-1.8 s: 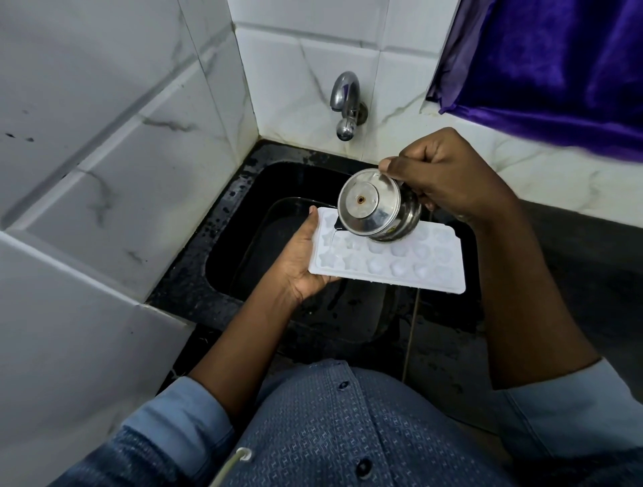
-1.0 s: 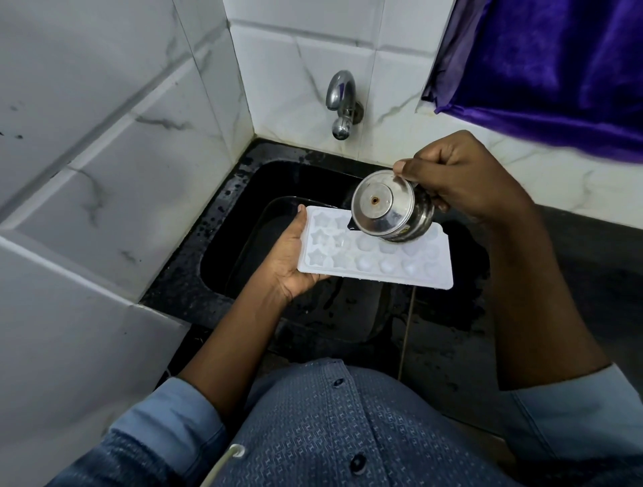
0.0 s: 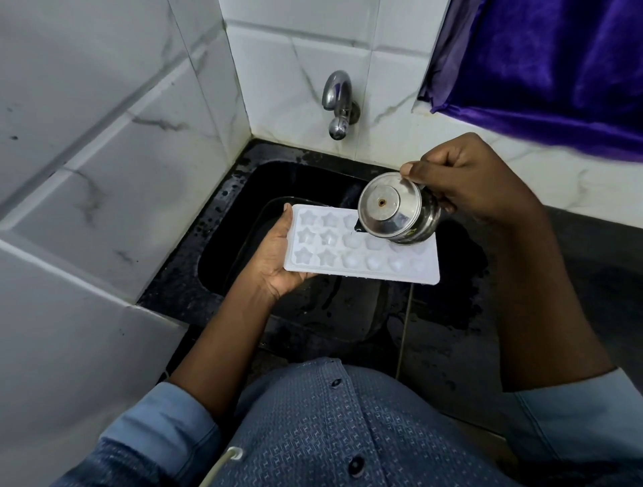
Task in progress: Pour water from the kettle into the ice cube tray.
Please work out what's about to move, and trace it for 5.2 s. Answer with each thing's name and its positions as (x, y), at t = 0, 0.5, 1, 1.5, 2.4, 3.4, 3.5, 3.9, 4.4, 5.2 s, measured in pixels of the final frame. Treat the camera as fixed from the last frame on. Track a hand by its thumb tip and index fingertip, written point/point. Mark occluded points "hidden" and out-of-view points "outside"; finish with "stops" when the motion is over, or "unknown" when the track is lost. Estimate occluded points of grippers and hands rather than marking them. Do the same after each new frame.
white ice cube tray: (362, 245) (359, 243) (358, 243) (353, 241) (351, 240) (345, 243) (346, 245) (345, 244) (344, 246) (331, 242)
small steel kettle: (399, 208) (402, 207) (403, 205) (416, 209) (422, 212) (443, 226) (442, 227) (441, 223) (447, 227) (448, 232)
left hand: (290, 205)/(329, 219) (287, 204)/(327, 218) (285, 204)/(326, 217) (280, 202)/(321, 216) (275, 202)/(317, 215) (269, 209)/(309, 220) (269, 209)/(309, 220) (272, 207)/(312, 219) (270, 208)/(311, 220) (259, 209)/(303, 218)
right hand: (400, 168)/(441, 196) (401, 169)/(443, 195) (403, 168)/(445, 195) (417, 168)/(456, 196) (426, 173)/(467, 199) (450, 180)/(482, 215) (448, 182)/(483, 215) (448, 181)/(485, 214) (456, 183)/(482, 216) (456, 194)/(485, 224)

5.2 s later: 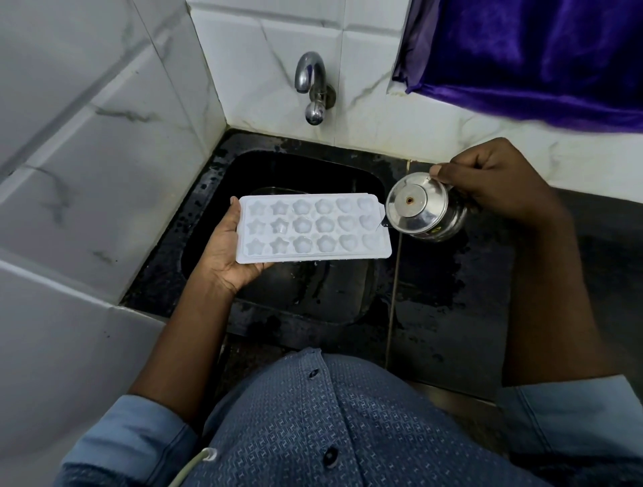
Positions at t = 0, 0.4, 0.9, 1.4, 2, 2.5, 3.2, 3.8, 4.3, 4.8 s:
white ice cube tray: (313, 227) (314, 227) (316, 230) (321, 232) (362, 242) (396, 249) (408, 249) (413, 249) (410, 260) (381, 274)
small steel kettle: (425, 207) (424, 205) (425, 198) (433, 200) (481, 207) (466, 200) (450, 198) stops
left hand: (238, 197)/(283, 205) (239, 196)/(284, 205) (242, 197)/(284, 206) (247, 198)/(291, 207) (298, 204)/(337, 218) (342, 210)/(373, 225) (357, 209)/(382, 226) (363, 207)/(386, 226) (355, 219)/(379, 237) (314, 243)/(345, 253)
right hand: (431, 169)/(461, 197) (431, 165)/(459, 194) (436, 156)/(462, 187) (459, 167)/(471, 187) (526, 195)/(519, 215) (494, 190)/(493, 199) (471, 195)/(473, 202) (488, 210)/(492, 211) (484, 234)/(442, 245) (442, 237)/(415, 251)

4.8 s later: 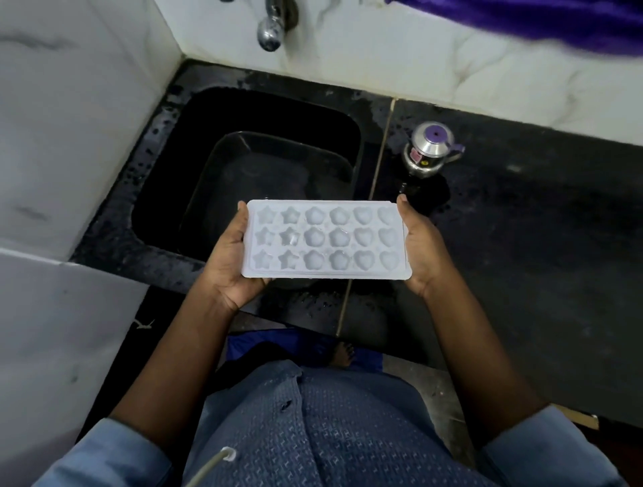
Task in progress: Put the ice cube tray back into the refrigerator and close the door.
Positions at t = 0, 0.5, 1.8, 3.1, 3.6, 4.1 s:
white ice cube tray: (327, 239) (255, 255) (96, 427) outside outside outside
left hand: (247, 202)/(291, 213) (155, 236)/(212, 233) outside/(34, 475) outside unknown
right hand: (398, 197)/(369, 213) (319, 196)/(296, 218) (66, 335)/(90, 355) outside outside outside

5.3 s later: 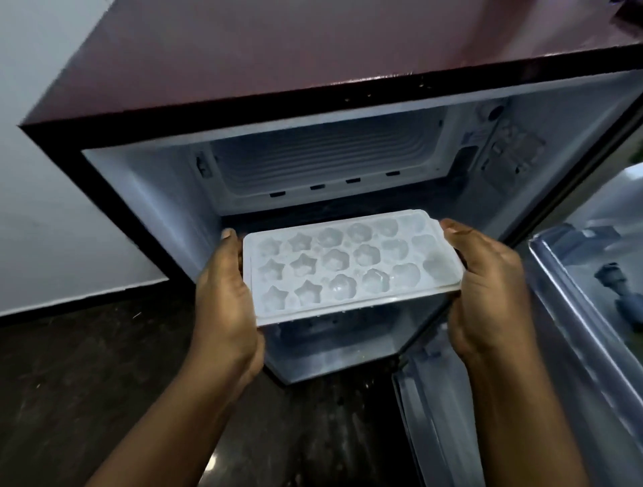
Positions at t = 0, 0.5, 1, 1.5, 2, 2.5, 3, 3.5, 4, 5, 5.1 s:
white ice cube tray: (350, 264) (342, 237) (331, 188) (332, 170) (319, 163) (315, 145) (317, 137) (317, 137) hidden hidden hidden
left hand: (231, 230)/(275, 236) (268, 180)/(292, 214) (275, 138)/(287, 150) (290, 140)/(270, 138) (342, 206)/(327, 153) (323, 166)/(322, 134) (324, 179)/(313, 135) (326, 234)/(305, 175) (325, 307)/(301, 226) unknown
right hand: (443, 233)/(430, 224) (454, 179)/(447, 192) (410, 128)/(405, 132) (377, 134)/(389, 126) (342, 192)/(355, 154) (328, 160)/(342, 127) (330, 170)/(348, 128) (323, 216)/(351, 176) (328, 282)/(356, 227) unknown

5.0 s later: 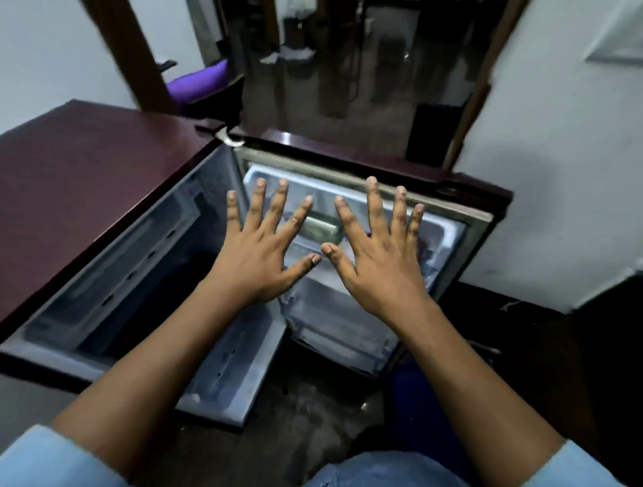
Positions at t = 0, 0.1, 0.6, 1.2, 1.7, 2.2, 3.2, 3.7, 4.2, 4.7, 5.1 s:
maroon refrigerator door: (357, 276) (357, 276) (357, 276) (346, 263) (329, 280) (280, 283) (229, 281) (228, 280) (235, 278) (218, 267) (223, 267)
left hand: (317, 254)/(306, 194) (353, 240)/(346, 180) (420, 210)/(412, 158) (398, 208)/(395, 182) (359, 238)/(354, 207) (292, 266)/(288, 229) (139, 279)/(133, 238) (13, 268)/(28, 237) (20, 266)/(28, 234) stops
right hand: (327, 244)/(343, 195) (359, 229)/(378, 183) (436, 200)/(470, 162) (426, 253)/(452, 208) (392, 312)/(401, 268) (304, 379)/(298, 328) (200, 357)/(217, 380) (184, 360)/(209, 385) (178, 357)/(196, 398) (121, 349)/(131, 398) (120, 350)/(132, 395)

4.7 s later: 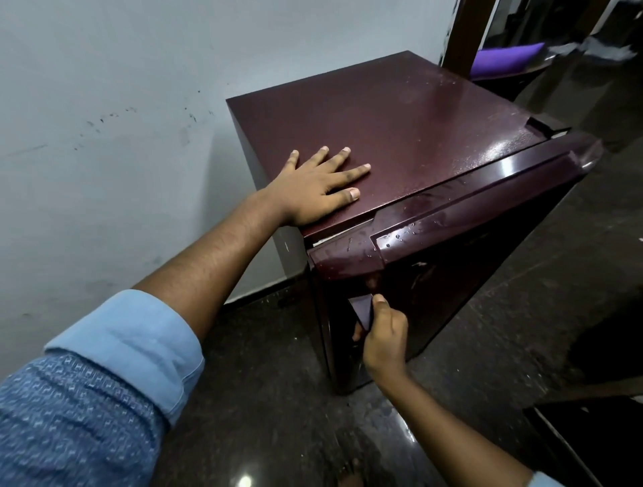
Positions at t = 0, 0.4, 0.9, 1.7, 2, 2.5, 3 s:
left hand: (355, 188)/(366, 164) (355, 188)/(366, 163) (369, 188)/(360, 177) (402, 311)/(372, 250) (394, 295)/(373, 237) (334, 183)/(331, 158) (338, 191)/(345, 165)
right hand: (379, 296)/(357, 334) (379, 296)/(358, 332) (412, 279)/(416, 310) (408, 274)/(421, 218) (405, 273)/(425, 217) (347, 317)/(356, 256) (325, 310)/(346, 246)

